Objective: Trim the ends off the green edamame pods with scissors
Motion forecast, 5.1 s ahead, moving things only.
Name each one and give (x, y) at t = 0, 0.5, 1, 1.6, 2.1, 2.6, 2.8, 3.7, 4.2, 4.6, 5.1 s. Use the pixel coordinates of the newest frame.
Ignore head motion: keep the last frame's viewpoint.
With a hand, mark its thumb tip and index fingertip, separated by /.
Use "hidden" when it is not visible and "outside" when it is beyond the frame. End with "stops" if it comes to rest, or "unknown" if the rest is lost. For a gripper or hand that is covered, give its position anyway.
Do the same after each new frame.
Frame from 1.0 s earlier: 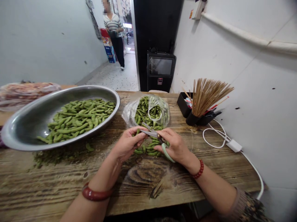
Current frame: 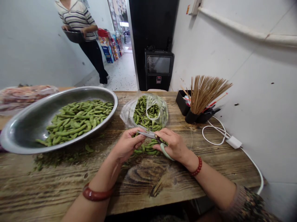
scissors with mint green handles: (157, 139) (161, 135) (164, 132) (178, 121) (176, 123) (175, 121) (174, 122) (172, 126) (170, 128) stops
small pile of edamame pods: (148, 148) (148, 148) (148, 148) (145, 140) (138, 139) (133, 141) (133, 141) (133, 141) hidden hidden hidden
left hand: (147, 135)/(146, 136) (144, 132)/(144, 131) (98, 98)/(96, 105) (171, 153)/(174, 144) (150, 143)/(154, 142) (162, 120)/(164, 113) (165, 121)/(164, 114) (141, 136)/(142, 133) (138, 135)/(136, 134) (145, 144)/(148, 141) (121, 133)/(120, 132)
right hand: (154, 147)/(152, 135) (156, 143)/(156, 131) (159, 140)/(160, 128) (170, 123)/(171, 116) (168, 124)/(169, 117) (168, 125)/(168, 117) (167, 126)/(167, 118) (165, 129)/(165, 121) (163, 132)/(163, 123) stops

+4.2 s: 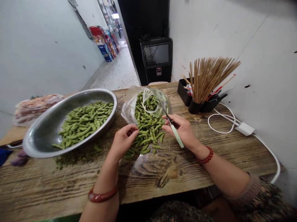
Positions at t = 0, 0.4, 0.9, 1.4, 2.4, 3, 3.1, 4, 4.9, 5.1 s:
scissors with mint green handles: (170, 122) (169, 124) (169, 123) (168, 128) (167, 127) (167, 130) (165, 130) (164, 131) (159, 138) (158, 138)
left hand: (139, 132)/(138, 132) (148, 140)/(151, 137) (124, 132)/(123, 131) (145, 136)/(146, 133) (148, 145)/(150, 146) (143, 134)/(144, 134) (144, 135)/(148, 132) (150, 137)/(153, 138) (145, 134)/(146, 133) (145, 134)/(145, 133)
right hand: (163, 127)/(162, 118) (161, 127)/(161, 119) (162, 128)/(161, 120) (160, 132)/(159, 122) (160, 133)/(159, 123) (159, 134)/(158, 123) (158, 135)/(158, 124) (156, 137)/(157, 126) (155, 148)/(152, 133) (156, 149)/(151, 133)

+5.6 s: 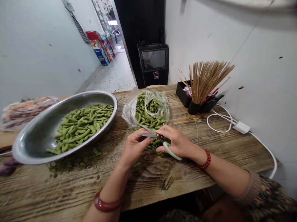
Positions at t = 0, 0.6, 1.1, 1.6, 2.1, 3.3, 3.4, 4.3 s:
scissors with mint green handles: (161, 139) (162, 138) (163, 136) (161, 137) (160, 137) (161, 137) (160, 137) (166, 130)
green edamame pod: (143, 136) (144, 135) (143, 130) (143, 135) (141, 135) (143, 137) (143, 135) (137, 134)
left hand: (155, 138)/(155, 136) (153, 138)/(153, 137) (145, 132)/(142, 130) (149, 133)/(151, 138) (151, 136)/(149, 135) (154, 137)/(154, 139) (154, 137)/(154, 138) (138, 130)/(140, 131)
right hand: (158, 151)/(153, 133) (158, 149)/(154, 135) (158, 146)/(155, 132) (159, 146)/(155, 132) (159, 147)/(154, 132) (158, 147)/(154, 134) (158, 146)/(154, 134) (160, 138)/(160, 126)

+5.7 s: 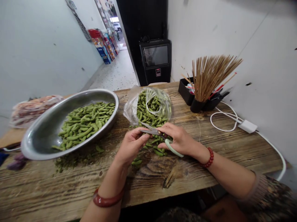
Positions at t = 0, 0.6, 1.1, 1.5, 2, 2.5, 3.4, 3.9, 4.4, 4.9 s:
scissors with mint green handles: (162, 135) (162, 137) (162, 136) (166, 129) (163, 134) (163, 133) (163, 135) (169, 129) (168, 131) (165, 133)
green edamame pod: (143, 133) (140, 136) (141, 136) (144, 131) (142, 130) (143, 129) (145, 131) (135, 135) hidden hidden
left hand: (151, 136)/(152, 133) (152, 136)/(152, 136) (152, 137)/(153, 136) (148, 133)/(148, 131) (145, 131)/(142, 129) (145, 132)/(141, 130) (149, 133)/(145, 131) (135, 126)/(137, 128) (157, 142)/(158, 142) (149, 133)/(147, 129)
right hand: (160, 147)/(155, 130) (159, 150)/(155, 132) (159, 147)/(155, 134) (159, 139)/(159, 127) (158, 147)/(156, 130) (157, 148)/(156, 129) (158, 148)/(156, 133) (161, 137)/(161, 123) (160, 139)/(159, 126) (159, 142)/(158, 128)

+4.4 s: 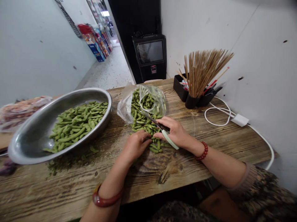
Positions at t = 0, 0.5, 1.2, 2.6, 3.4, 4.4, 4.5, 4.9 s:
scissors with mint green handles: (161, 128) (159, 130) (155, 133) (156, 132) stops
green edamame pod: hidden (137, 127) (136, 132) (134, 129) (129, 132) hidden hidden hidden
green edamame pod: hidden hidden hidden hidden hidden hidden (134, 136) (135, 129)
left hand: (152, 140)/(153, 140) (143, 131)/(140, 127) (146, 132)/(146, 131) (140, 130)/(138, 128) (130, 127)/(130, 127) (141, 140)/(142, 141) (141, 136)/(141, 138) (139, 131)/(141, 128)
right hand: (154, 137)/(153, 124) (153, 140)/(151, 126) (152, 148)/(147, 129) (152, 146)/(149, 128) (153, 139)/(153, 126) (153, 139)/(152, 127) stops

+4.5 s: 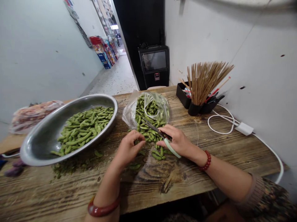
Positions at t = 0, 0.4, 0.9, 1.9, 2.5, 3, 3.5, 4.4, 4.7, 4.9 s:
green edamame pod: (138, 141) (140, 134) (139, 138) (137, 137) (138, 138) (139, 139) (139, 140) (133, 138) hidden hidden
left hand: (145, 142)/(145, 143) (143, 136)/(145, 133) (148, 137)/(149, 138) (142, 133)/(141, 134) (148, 137)/(147, 134) (148, 140)/(149, 138) (149, 140)/(149, 139) (142, 137)/(141, 137) (147, 146)/(147, 146) (143, 154)/(144, 152)
right hand: (157, 144)/(156, 132) (157, 146)/(155, 133) (156, 154)/(152, 137) (157, 147)/(155, 134) (157, 152)/(152, 135) (157, 154)/(152, 135) (157, 151)/(153, 137) (159, 144)/(157, 132) stops

